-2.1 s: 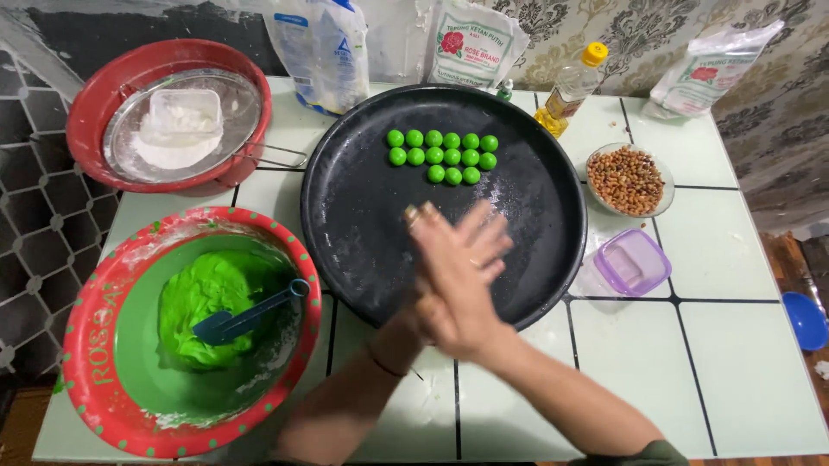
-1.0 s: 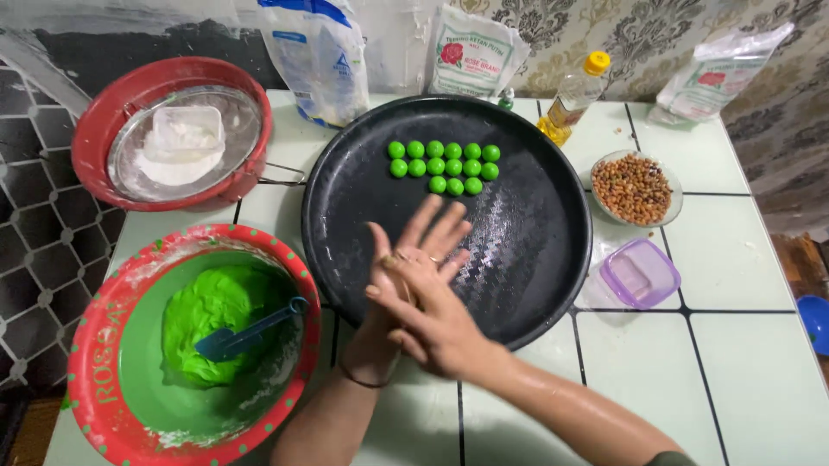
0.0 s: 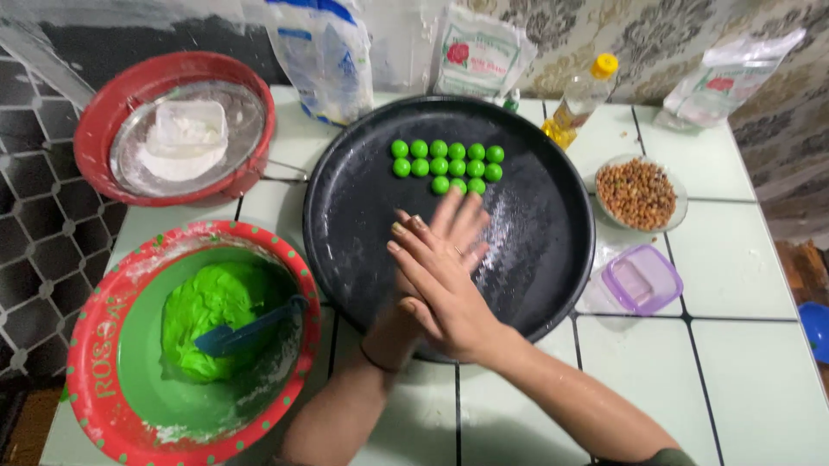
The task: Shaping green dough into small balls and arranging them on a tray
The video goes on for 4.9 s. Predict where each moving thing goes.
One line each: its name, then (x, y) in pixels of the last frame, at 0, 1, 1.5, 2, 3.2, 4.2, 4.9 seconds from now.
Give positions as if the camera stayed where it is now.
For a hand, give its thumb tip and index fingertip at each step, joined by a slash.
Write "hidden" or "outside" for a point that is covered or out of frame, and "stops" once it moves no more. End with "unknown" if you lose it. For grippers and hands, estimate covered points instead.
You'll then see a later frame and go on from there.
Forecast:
left hand: (395, 232)/(455, 198) (428, 242)/(465, 213) (385, 200)/(442, 175) (451, 207)/(420, 199) (405, 225)/(470, 204) (435, 231)/(489, 212) (417, 214)/(461, 193)
right hand: (407, 293)/(396, 241) (421, 270)/(402, 225) (407, 276)/(399, 223) (439, 246)/(465, 219) (424, 261)/(421, 216) (428, 277)/(420, 229) (406, 286)/(398, 239)

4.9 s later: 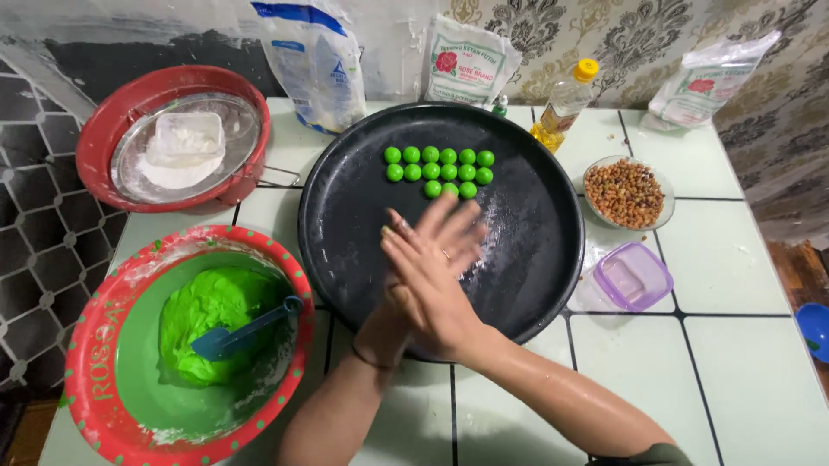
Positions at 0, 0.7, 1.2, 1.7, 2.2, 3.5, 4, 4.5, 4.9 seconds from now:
left hand: (406, 213)/(450, 193) (407, 208)/(460, 196) (388, 203)/(441, 181) (408, 222)/(457, 206) (374, 211)/(427, 185) (365, 206)/(421, 181) (385, 209)/(434, 187) (394, 222)/(444, 202) (394, 218)/(452, 198)
right hand: (396, 281)/(387, 236) (405, 274)/(396, 230) (436, 250)/(428, 208) (415, 252)/(406, 209) (417, 264)/(415, 215) (399, 265)/(399, 213) (371, 288)/(366, 231) (396, 265)/(388, 216) (402, 259)/(386, 220)

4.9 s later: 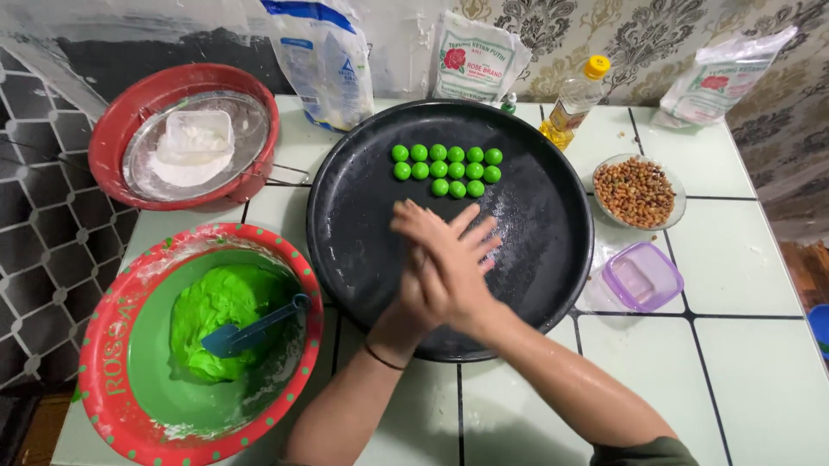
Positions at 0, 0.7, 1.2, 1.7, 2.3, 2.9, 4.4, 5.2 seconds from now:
left hand: (404, 218)/(461, 198) (396, 204)/(463, 192) (416, 211)/(460, 193) (374, 202)/(430, 174) (383, 203)/(444, 178) (395, 210)/(446, 185) (413, 207)/(461, 174) (375, 206)/(438, 175)
right hand: (412, 259)/(396, 221) (402, 278)/(390, 233) (415, 258)/(412, 206) (394, 272)/(392, 219) (393, 280)/(383, 231) (390, 279)/(385, 225) (442, 245)/(445, 192) (398, 269)/(394, 213)

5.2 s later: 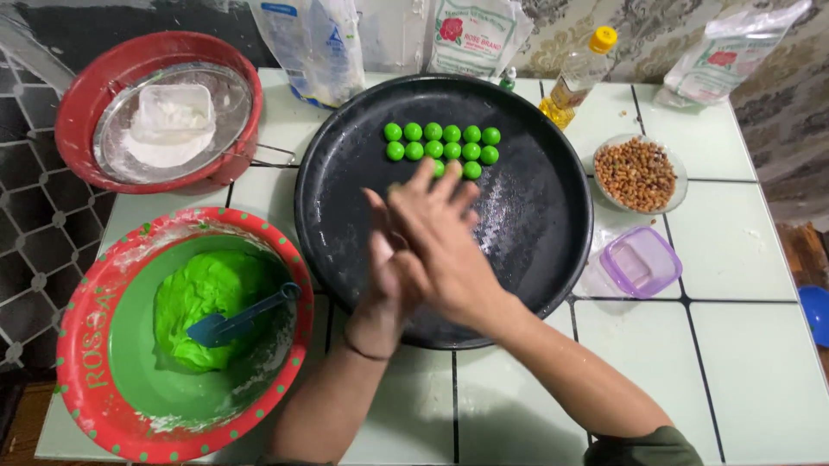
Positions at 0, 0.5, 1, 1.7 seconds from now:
left hand: (364, 188)/(430, 156) (375, 192)/(441, 166) (393, 214)/(444, 175) (372, 188)/(440, 152)
right hand: (389, 255)/(384, 197) (383, 259)/(377, 207) (387, 254)/(384, 196) (483, 240)/(459, 172)

